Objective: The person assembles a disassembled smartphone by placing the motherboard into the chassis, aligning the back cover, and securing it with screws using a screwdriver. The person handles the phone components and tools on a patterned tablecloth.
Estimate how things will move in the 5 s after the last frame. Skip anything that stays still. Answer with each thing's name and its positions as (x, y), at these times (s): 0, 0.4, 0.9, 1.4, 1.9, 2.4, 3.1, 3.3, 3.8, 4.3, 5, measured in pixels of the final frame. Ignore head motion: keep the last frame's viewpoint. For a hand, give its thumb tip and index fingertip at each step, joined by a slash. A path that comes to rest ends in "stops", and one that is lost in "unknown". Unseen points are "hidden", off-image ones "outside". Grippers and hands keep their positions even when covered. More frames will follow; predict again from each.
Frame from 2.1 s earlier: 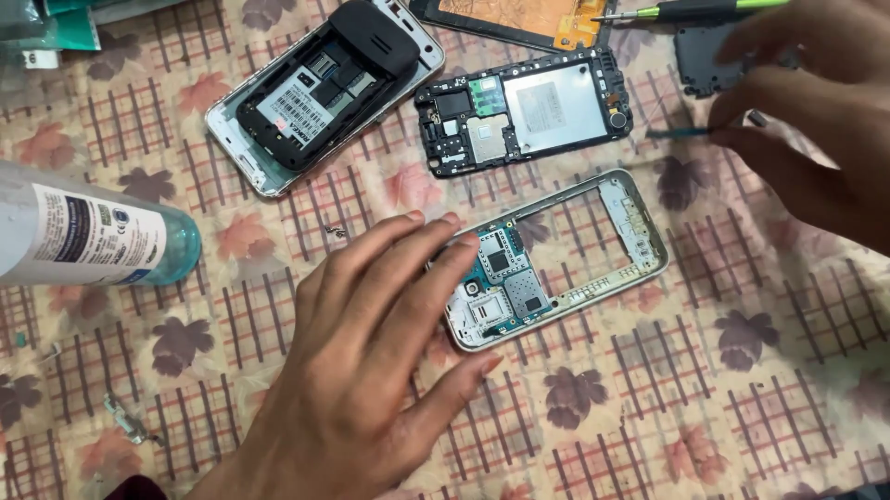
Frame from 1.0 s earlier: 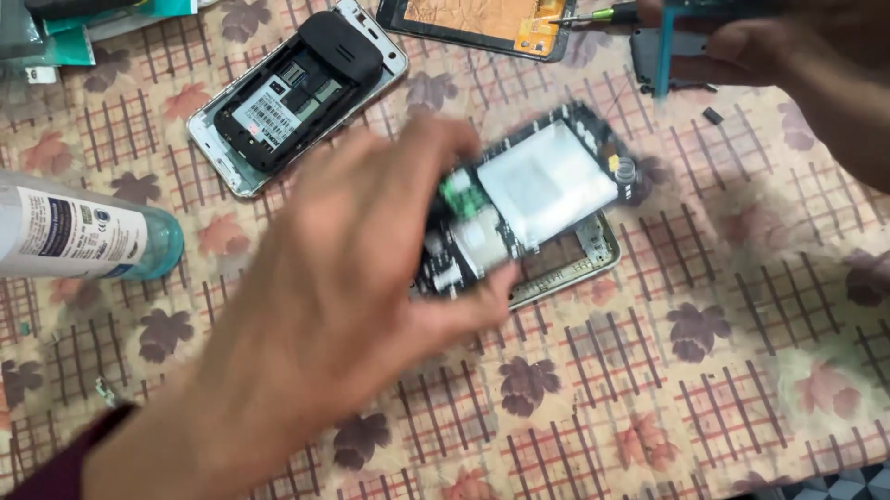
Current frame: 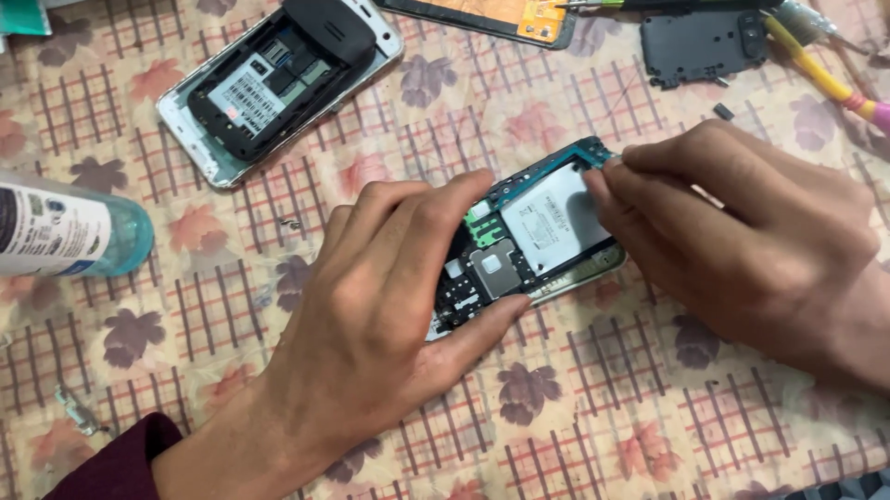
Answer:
black phone chassis with silver plate: (515, 243) (527, 236) (527, 241) (531, 233) (525, 240) stops
teal L-shaped circuit board: (577, 153) (573, 143) (590, 149) (588, 149) (589, 159) (590, 155) (589, 154) (590, 152) (589, 150) (594, 152) (597, 143)
left hand: (516, 316)/(475, 189) (510, 314)/(477, 199) (513, 311)/(501, 196) (506, 307)/(491, 190) (509, 307)/(491, 196) (511, 302)/(493, 192) (513, 298)/(493, 189) (513, 297)/(492, 189) (512, 295)/(492, 183) (516, 300)/(496, 187) (523, 301)/(496, 180)
right hand: (588, 196)/(609, 174) (614, 180)/(615, 156) (628, 203)/(619, 126) (640, 189)/(613, 165) (641, 193)/(620, 184) (665, 202)/(621, 197) (656, 216)/(629, 201) (653, 222)/(625, 208) (647, 223)/(615, 209) (652, 221)/(640, 216) (632, 175)/(634, 178)

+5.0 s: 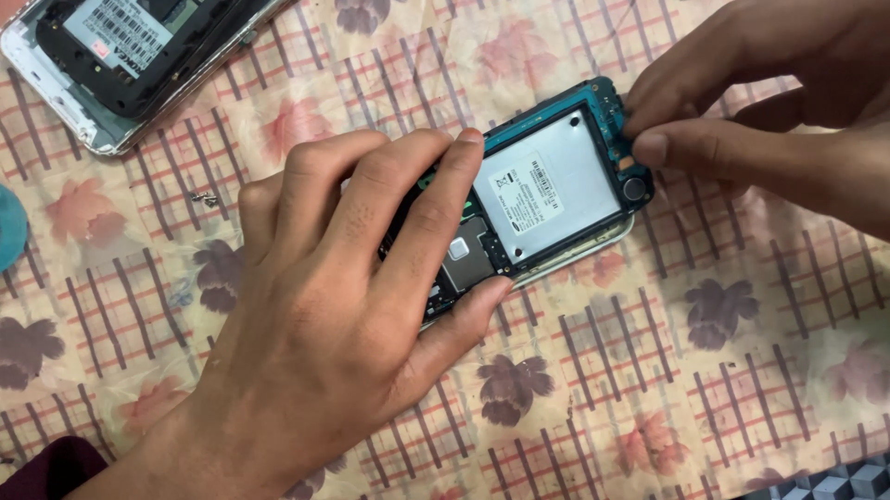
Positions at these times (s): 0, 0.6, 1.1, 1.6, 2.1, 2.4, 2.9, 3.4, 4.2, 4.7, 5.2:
black phone chassis with silver plate: (506, 210) (506, 206) (506, 205) (514, 208) (511, 214) (506, 217) (502, 216) (498, 220) (488, 244) (500, 263) (471, 249)
teal L-shaped circuit board: (595, 94) (601, 88) (601, 87) (614, 87) (607, 89) (599, 94) (596, 96) (603, 99) (609, 125) (625, 152) (605, 151)
left hand: (501, 308)/(459, 155) (505, 304)/(464, 153) (503, 304)/(461, 153) (503, 304)/(468, 162) (500, 308)/(458, 158) (492, 313)/(453, 164) (490, 315)/(451, 167) (492, 313)/(460, 172) (469, 270)/(455, 192) (480, 298)/(474, 255) (423, 257)/(420, 218)
right hand: (640, 135)/(642, 139) (649, 137)/(655, 111) (647, 144)/(661, 126) (657, 146)/(656, 40) (667, 144)/(638, 18) (655, 146)/(627, 23) (652, 142)/(630, 21) (655, 127)/(668, 46) (644, 173)/(618, 115) (627, 157)/(620, 118) (642, 186)/(583, 146)

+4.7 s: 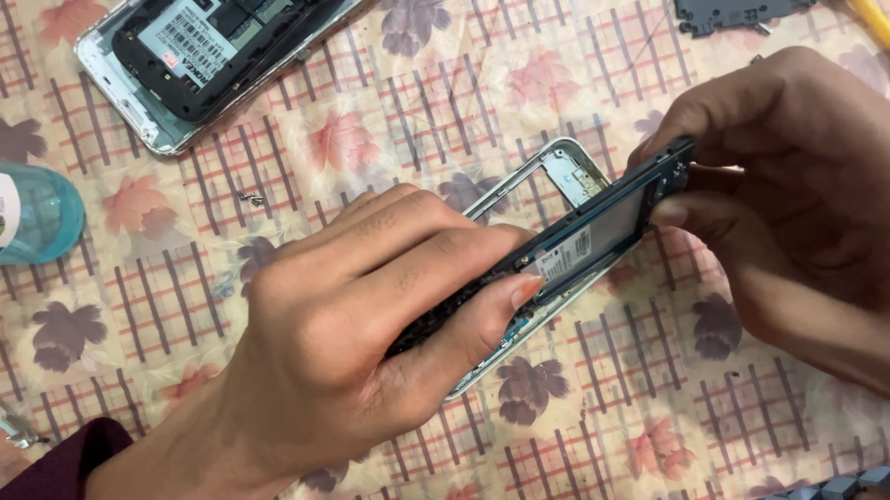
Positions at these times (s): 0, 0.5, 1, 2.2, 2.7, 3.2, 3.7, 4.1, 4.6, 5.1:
black phone chassis with silver plate: (542, 260) (512, 248) (512, 247) (557, 278) (545, 271) (527, 258) (498, 254) (494, 238) (545, 214) (545, 246)
teal L-shaped circuit board: (659, 167) (638, 166) (640, 170) hidden hidden hidden hidden hidden hidden hidden
white phone housing with silver rim: (512, 229) (512, 229) (512, 229) (512, 229) (512, 229) (512, 229) (498, 261) (494, 240) (543, 166) (541, 207)
left hand: (530, 286)/(524, 250) (480, 249)/(477, 216) (485, 252)/(482, 213) (516, 298)/(528, 257) (522, 312)/(494, 206) (507, 417)/(468, 192) (467, 374)/(426, 199) (425, 351)/(431, 243) (473, 257)/(483, 151) (457, 273)/(491, 225)
right hand: (656, 173)/(652, 138) (665, 200)/(612, 163) (653, 223)/(611, 175) (673, 264)/(639, 215) (690, 297)/(660, 263) (712, 245)/(663, 244) (653, 301)/(627, 279) (675, 298)/(625, 276) (654, 190)/(648, 139) (676, 185)/(651, 171)

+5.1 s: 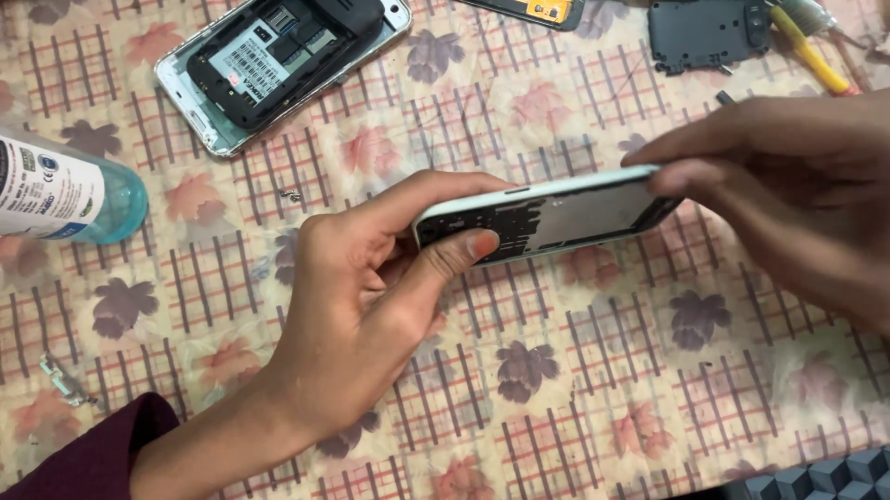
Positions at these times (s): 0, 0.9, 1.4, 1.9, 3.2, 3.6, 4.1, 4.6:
black phone chassis with silver plate: (545, 225) (533, 231) (537, 232) (539, 235) (517, 241) stops
white phone housing with silver rim: (542, 192) (529, 200) (542, 235) (524, 243) (439, 278) stops
green and black screwdriver: hidden hidden hidden outside (358, 35) (230, 75) (269, 70) (255, 83)
left hand: (473, 247)/(502, 209) (490, 254)/(505, 219) (522, 282)/(524, 261) (537, 320)/(522, 265) (553, 382)/(527, 381) (535, 392)/(492, 400) (548, 398)/(496, 399) (547, 406)/(486, 412)
right hand: (657, 181)/(638, 173) (619, 234)/(607, 188) (728, 64)/(743, 35) (766, 21)/outside (377, 117)/(342, 25) (252, 147)/(193, 4) (256, 116)/(246, 63) (265, 142)/(241, 73)

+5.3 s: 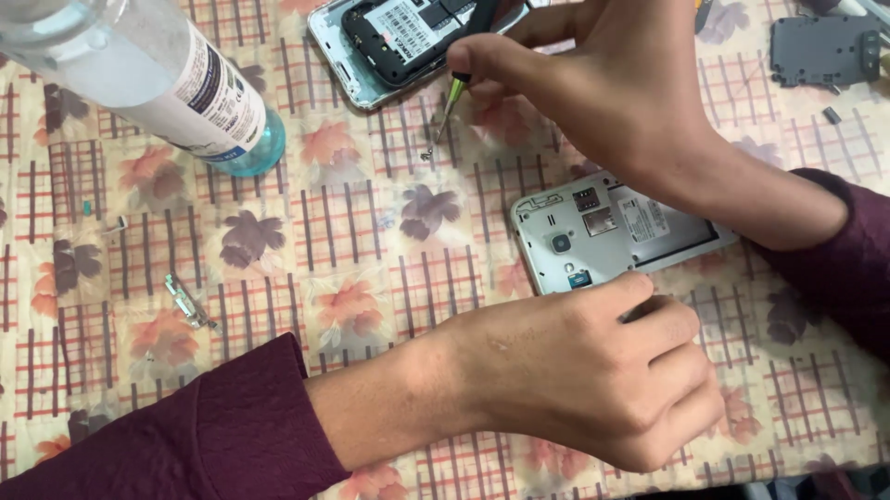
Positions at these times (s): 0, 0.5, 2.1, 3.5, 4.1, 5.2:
green and black screwdriver: (480, 21) (474, 31) (514, 63) (579, 86) (577, 87) (610, 88)
tiny screw: hidden hidden (455, 181) (528, 208) hidden (533, 217)
left hand: (701, 370)/(644, 364) (695, 368)/(630, 368) (716, 414)/(674, 366) (712, 403)/(654, 351) (670, 318)/(620, 298) (676, 336)/(623, 287)
right hand: (474, 43)/(482, 42) (511, 36)/(499, 20) (547, 31)/(529, 26) (563, 102)/(576, 102) (557, 97)/(575, 100) (624, 159)/(582, 145)

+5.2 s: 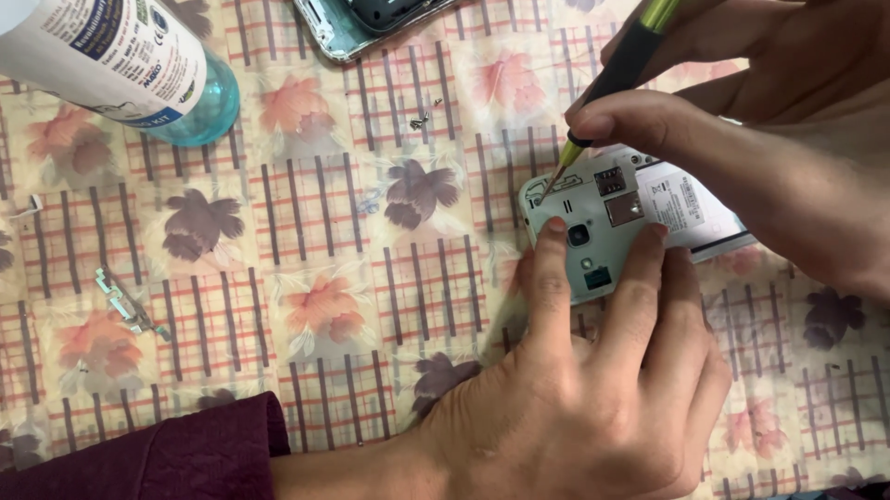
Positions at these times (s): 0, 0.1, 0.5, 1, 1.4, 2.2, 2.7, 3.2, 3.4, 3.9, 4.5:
green and black screwdriver: (637, 49) (638, 48) (642, 92) (611, 111) (608, 121) (546, 111) (591, 131) (619, 87) (625, 7) outside (865, 3)
tiny screw: hidden hidden hidden hidden hidden hidden hidden hidden hidden (448, 111) (672, 141)
left hand: (712, 363)/(648, 300) (714, 366)/(649, 302) (713, 390)/(642, 315) (698, 379)/(653, 307) (697, 368)/(656, 301) (688, 368)/(674, 310) (684, 362)/(667, 313) (682, 355)/(664, 307) (701, 364)/(682, 312) (714, 360)/(653, 312) (723, 357)/(672, 305)
right hand: (650, 138)/(597, 118) (644, 147)/(580, 123) (628, 174)/(640, 70) (601, 165)/outside (596, 200)/(723, 13) (545, 180)/(668, 22) (592, 203)/(722, 20) (592, 177)/(778, 7) (614, 101)/outside (548, 57)/outside (817, 43)/outside

